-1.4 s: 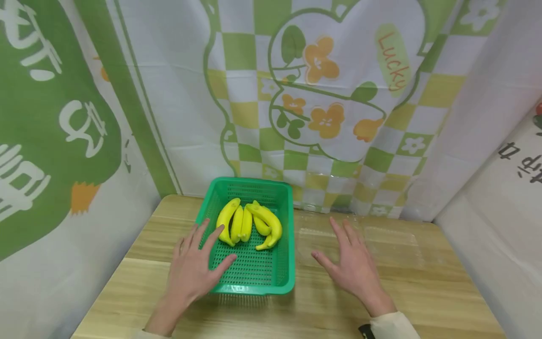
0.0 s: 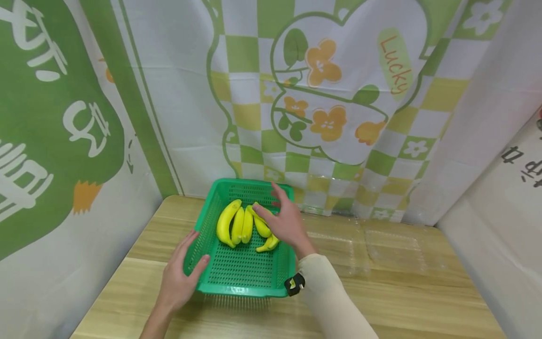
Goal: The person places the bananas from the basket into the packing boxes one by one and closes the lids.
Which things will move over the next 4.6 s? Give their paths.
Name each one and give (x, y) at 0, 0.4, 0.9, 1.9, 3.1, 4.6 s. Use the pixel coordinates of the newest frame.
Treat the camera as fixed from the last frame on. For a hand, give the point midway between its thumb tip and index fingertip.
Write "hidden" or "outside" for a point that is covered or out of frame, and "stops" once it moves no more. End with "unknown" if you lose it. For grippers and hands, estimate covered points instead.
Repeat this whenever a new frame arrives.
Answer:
yellow banana: hidden hidden hidden (258, 215) (255, 216) (267, 195)
right hand: (256, 192) (246, 189) (252, 196) (253, 218) (247, 215) (258, 195)

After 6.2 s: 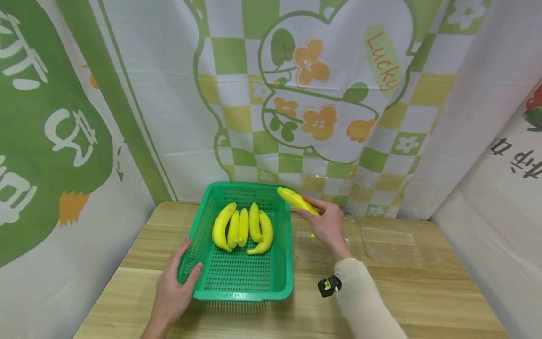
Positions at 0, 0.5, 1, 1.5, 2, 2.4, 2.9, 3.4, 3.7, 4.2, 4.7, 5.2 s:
yellow banana: (300, 202) (305, 205) (316, 215) (321, 223) (320, 228) (320, 232) (320, 236) (318, 237) stops
right hand: (292, 202) (300, 205) (310, 213) (315, 222) (312, 229) (312, 232) (311, 235) (311, 237) (312, 233) (311, 220) (309, 216) (307, 214)

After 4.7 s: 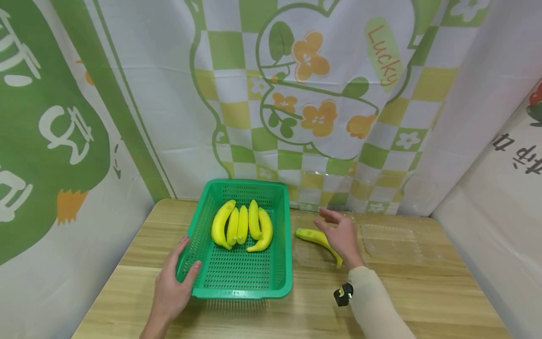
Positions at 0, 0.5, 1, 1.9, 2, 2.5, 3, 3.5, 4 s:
right hand: (308, 213) (307, 211) (301, 204) (287, 198) (285, 198) (275, 195) (261, 192) (249, 192) (244, 194)

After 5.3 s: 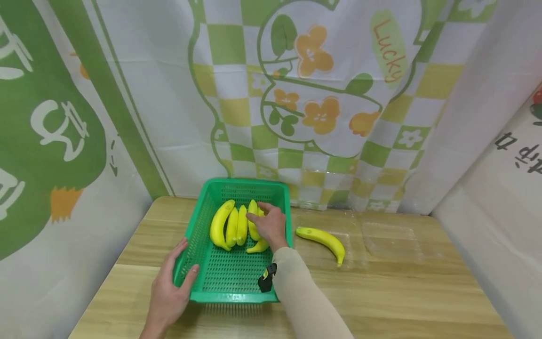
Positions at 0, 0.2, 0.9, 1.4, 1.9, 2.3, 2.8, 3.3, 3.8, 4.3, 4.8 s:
yellow banana: (252, 223) (252, 223) (252, 223) (252, 219) (250, 220) (250, 221) (249, 220) (249, 214) (249, 204) stops
right hand: (247, 206) (246, 207) (245, 218) (243, 222) (243, 225) (243, 226) (242, 224) (244, 214) (244, 208) stops

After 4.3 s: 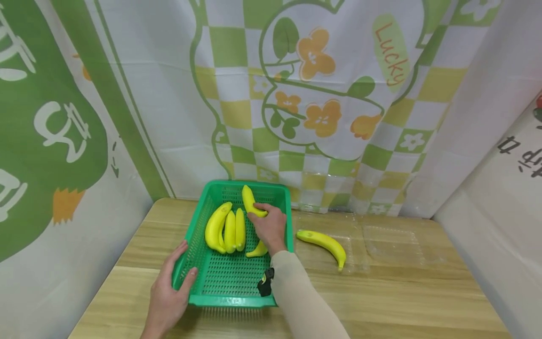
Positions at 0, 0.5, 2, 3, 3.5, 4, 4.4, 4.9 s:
yellow banana: (250, 203) (249, 203) (247, 200) (265, 190) (280, 192) (298, 201) (307, 207) (318, 216)
right hand: (244, 207) (244, 206) (242, 203) (261, 193) (276, 195) (293, 205) (304, 211) (314, 219)

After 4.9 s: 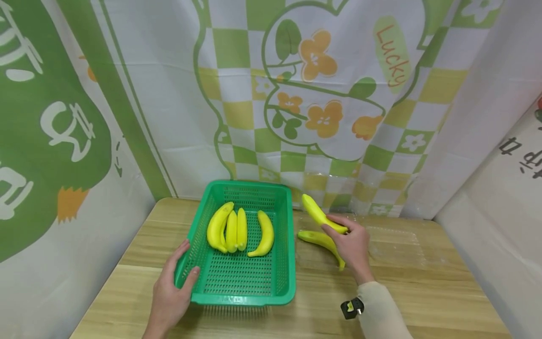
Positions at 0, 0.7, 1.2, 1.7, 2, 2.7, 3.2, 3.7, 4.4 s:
yellow banana: (319, 216) (322, 229) (320, 237) (320, 241) (316, 246) stops
right hand: (315, 219) (319, 231) (318, 238) (317, 243) (315, 247) (313, 243) (311, 230) (310, 222) (305, 217)

